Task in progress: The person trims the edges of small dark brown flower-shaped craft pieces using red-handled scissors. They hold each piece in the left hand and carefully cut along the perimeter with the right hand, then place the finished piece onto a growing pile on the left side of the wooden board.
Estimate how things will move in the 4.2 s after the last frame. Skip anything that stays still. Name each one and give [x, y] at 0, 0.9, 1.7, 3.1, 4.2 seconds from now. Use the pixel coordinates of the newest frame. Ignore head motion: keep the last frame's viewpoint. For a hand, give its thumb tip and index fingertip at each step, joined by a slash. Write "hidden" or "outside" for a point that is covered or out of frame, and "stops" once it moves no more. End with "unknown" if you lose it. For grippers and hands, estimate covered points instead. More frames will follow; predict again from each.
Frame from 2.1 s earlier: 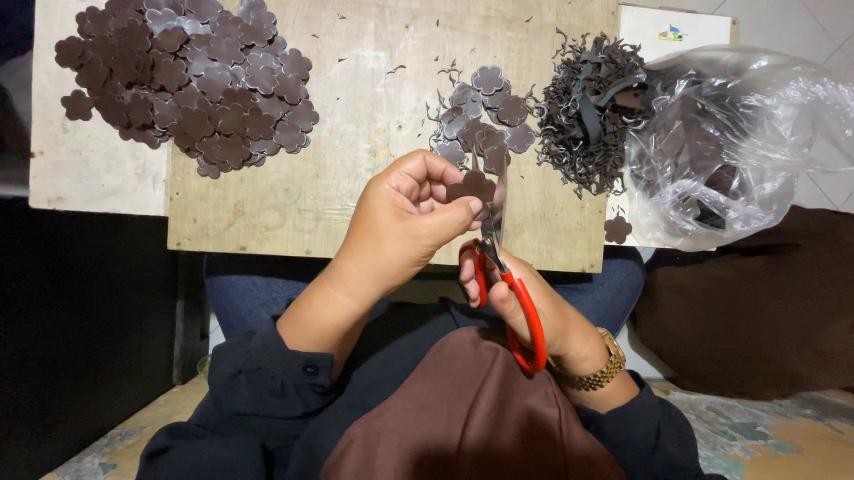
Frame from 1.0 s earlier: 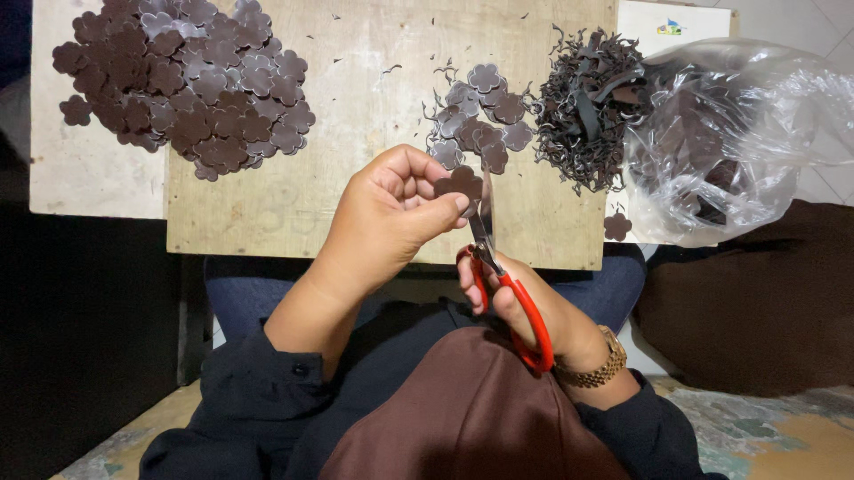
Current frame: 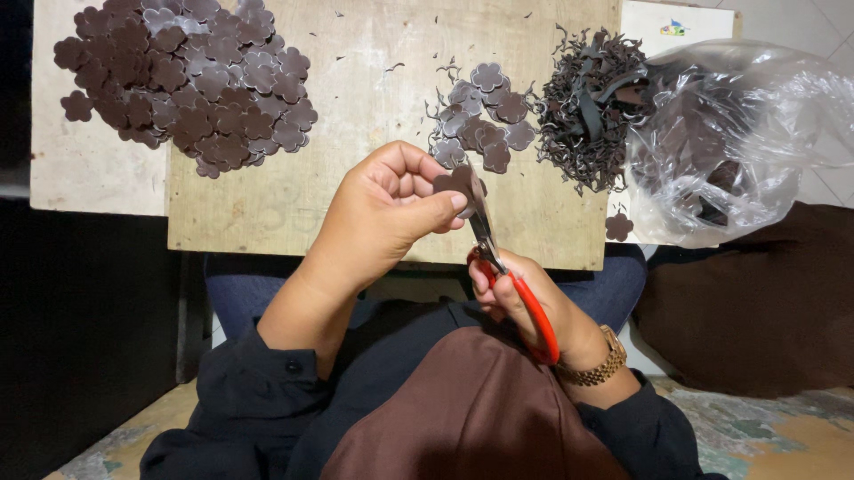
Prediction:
dark brown flower-shaped piece: [456, 187] [461, 193] [462, 188] [479, 215] [479, 216]
left hand: [454, 197]/[442, 178] [459, 202]/[444, 177] [458, 195]/[445, 178] [477, 222]/[471, 223] [475, 213]/[468, 207]
right hand: [504, 278]/[481, 292] [501, 292]/[471, 290] [501, 281]/[472, 287] [518, 296]/[457, 271] [511, 275]/[465, 284]

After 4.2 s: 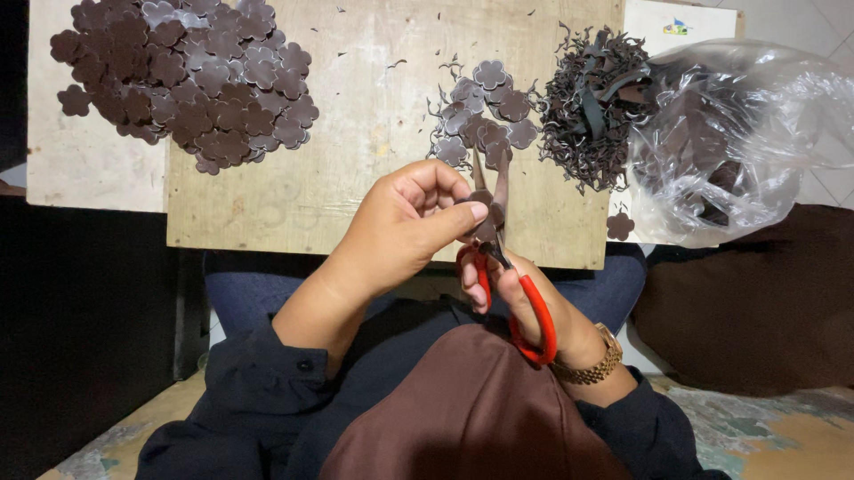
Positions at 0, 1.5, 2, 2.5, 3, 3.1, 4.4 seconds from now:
red-handled scissors: [499, 256] [512, 228] [570, 196] [571, 195] [563, 200] [565, 200] [591, 214]
dark brown flower-shaped piece: [482, 215] [463, 185] [364, 140] hidden hidden hidden hidden
dark brown flower-shaped piece: [451, 151] [451, 151] [451, 151] [451, 151] [451, 151] [451, 151] [518, 219]
left hand: [477, 212]/[470, 206] [441, 179]/[453, 169] [356, 140]/[357, 131] [397, 191]/[353, 142] [457, 178]/[438, 136] [455, 173]/[438, 137] [498, 212]/[501, 216]
right hand: [513, 274]/[466, 283] [499, 232]/[494, 248] [550, 192]/[547, 211] [544, 192]/[543, 212] [536, 195]/[534, 217] [538, 195]/[536, 217] [557, 220]/[538, 229]

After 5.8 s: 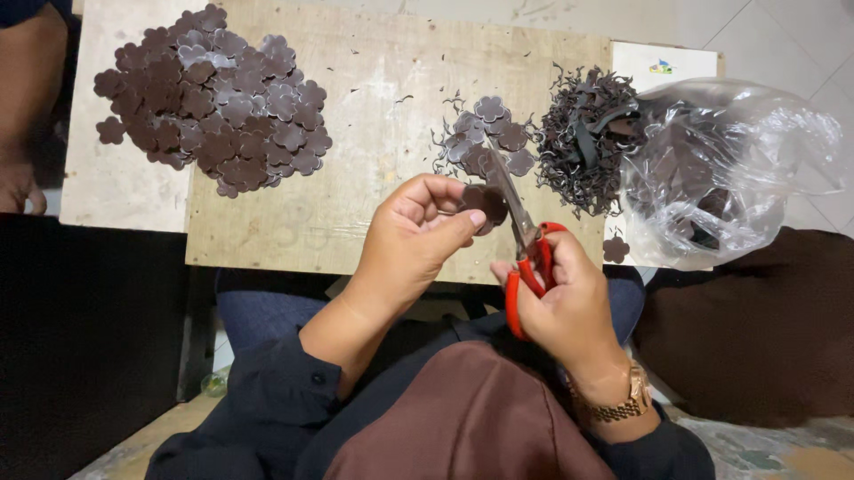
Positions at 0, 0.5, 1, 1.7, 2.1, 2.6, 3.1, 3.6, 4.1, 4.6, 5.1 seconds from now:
red-handled scissors: [528, 247] [510, 269] [511, 269] [509, 269] [506, 272] [505, 270] [509, 272] [505, 271] [504, 270] [507, 274] [510, 276]
dark brown flower-shaped piece: [483, 207] [483, 196] [491, 198] [490, 198] [484, 200] [482, 201] [489, 215] [483, 211] [484, 210] [490, 216] [492, 223]
left hand: [475, 216]/[468, 194] [476, 207]/[464, 192] [483, 212]/[468, 198] [482, 211]/[467, 201] [475, 213]/[462, 199] [472, 210]/[461, 197] [488, 225]/[474, 212] [482, 215]/[478, 214] [485, 215]/[481, 217] [490, 225]/[485, 224] [494, 235]/[485, 240]
right hand: [500, 270]/[522, 255] [519, 304]/[478, 270] [516, 303]/[475, 278] [514, 293]/[479, 294] [514, 296]/[486, 302] [512, 293]/[484, 301] [516, 298]/[476, 295] [510, 296]/[472, 291] [514, 296]/[468, 280] [516, 307]/[466, 288] [524, 310]/[470, 272]

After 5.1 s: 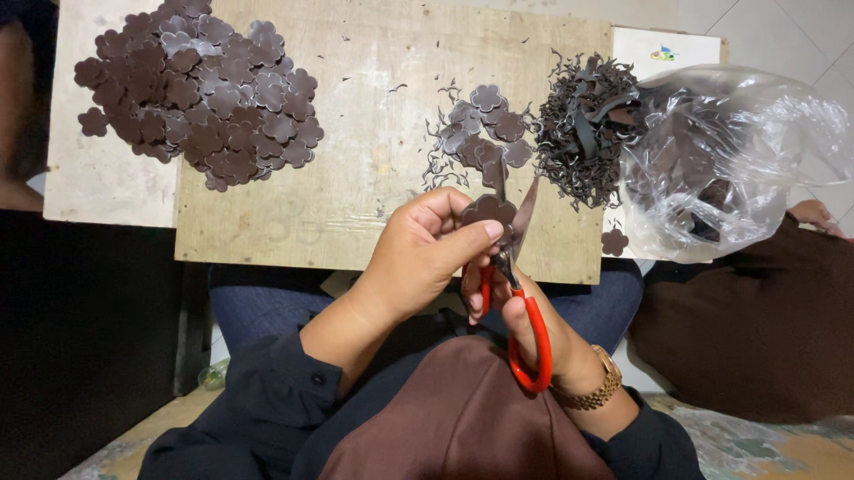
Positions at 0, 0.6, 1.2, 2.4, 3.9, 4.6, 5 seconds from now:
dark brown flower-shaped piece: [488, 217] [483, 218] [476, 213] [479, 226] [481, 220] [465, 215] [462, 214]
left hand: [490, 230]/[481, 235] [482, 219]/[480, 230] [481, 217]/[477, 223] [480, 223]/[480, 227] [478, 217]/[472, 225] [464, 209]/[461, 210] [464, 207]/[461, 208]
right hand: [521, 306]/[466, 267] [517, 308]/[460, 262] [511, 293]/[462, 276] [512, 303]/[456, 269] [512, 284]/[479, 296] [503, 286]/[481, 300] [499, 288]/[479, 300]

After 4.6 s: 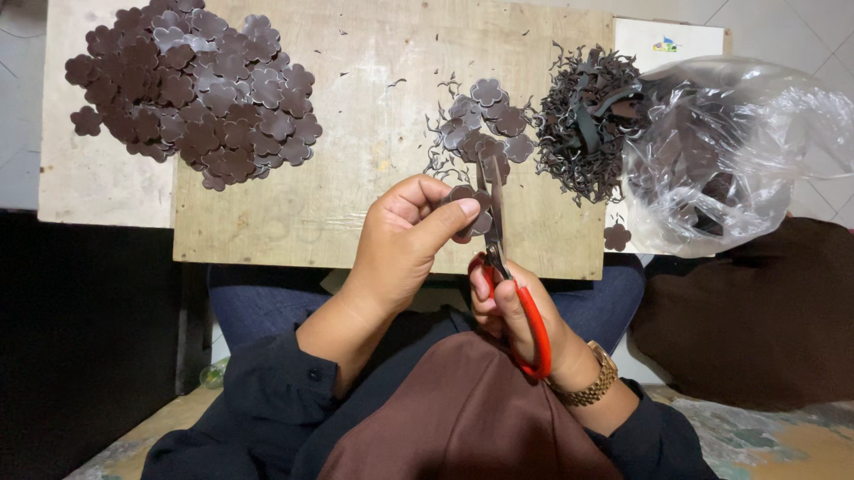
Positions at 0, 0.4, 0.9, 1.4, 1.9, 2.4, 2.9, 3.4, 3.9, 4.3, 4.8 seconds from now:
right hand: [507, 283]/[484, 298] [502, 286]/[482, 297] [501, 282]/[482, 295] [499, 280]/[482, 294] [496, 279]/[480, 293] [494, 277]/[480, 291] [492, 272]/[478, 290] [491, 273]/[478, 289] stops

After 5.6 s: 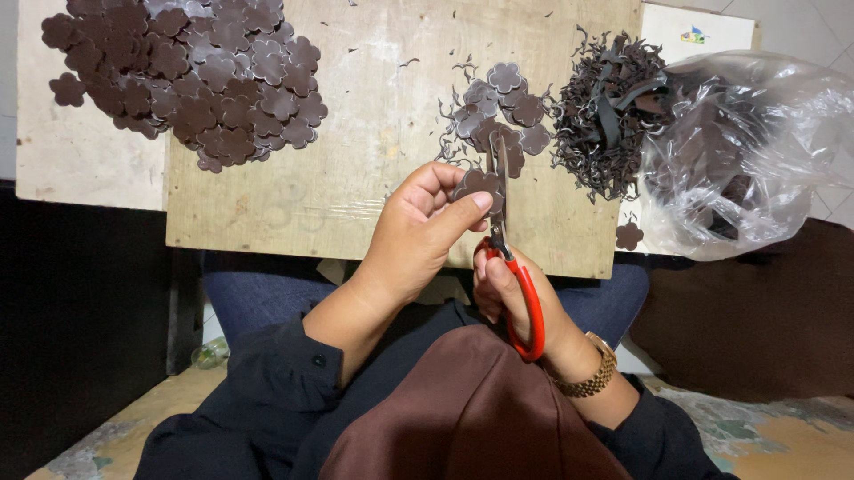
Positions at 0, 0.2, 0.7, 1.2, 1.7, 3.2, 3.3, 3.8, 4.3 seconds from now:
left hand: [481, 200]/[480, 188] [482, 199]/[479, 187] [483, 201]/[478, 188] [483, 202]/[479, 189] [482, 203]/[478, 189] [483, 201]/[479, 190] [482, 201]/[479, 191] [483, 205]/[478, 190] [489, 213]/[479, 207]
right hand: [494, 261]/[482, 277] [493, 260]/[482, 276] [493, 258]/[482, 274] [494, 258]/[483, 276] [494, 256]/[481, 275] [494, 252]/[480, 273] [493, 252]/[479, 275] [506, 264]/[484, 280] [515, 298]/[467, 281]

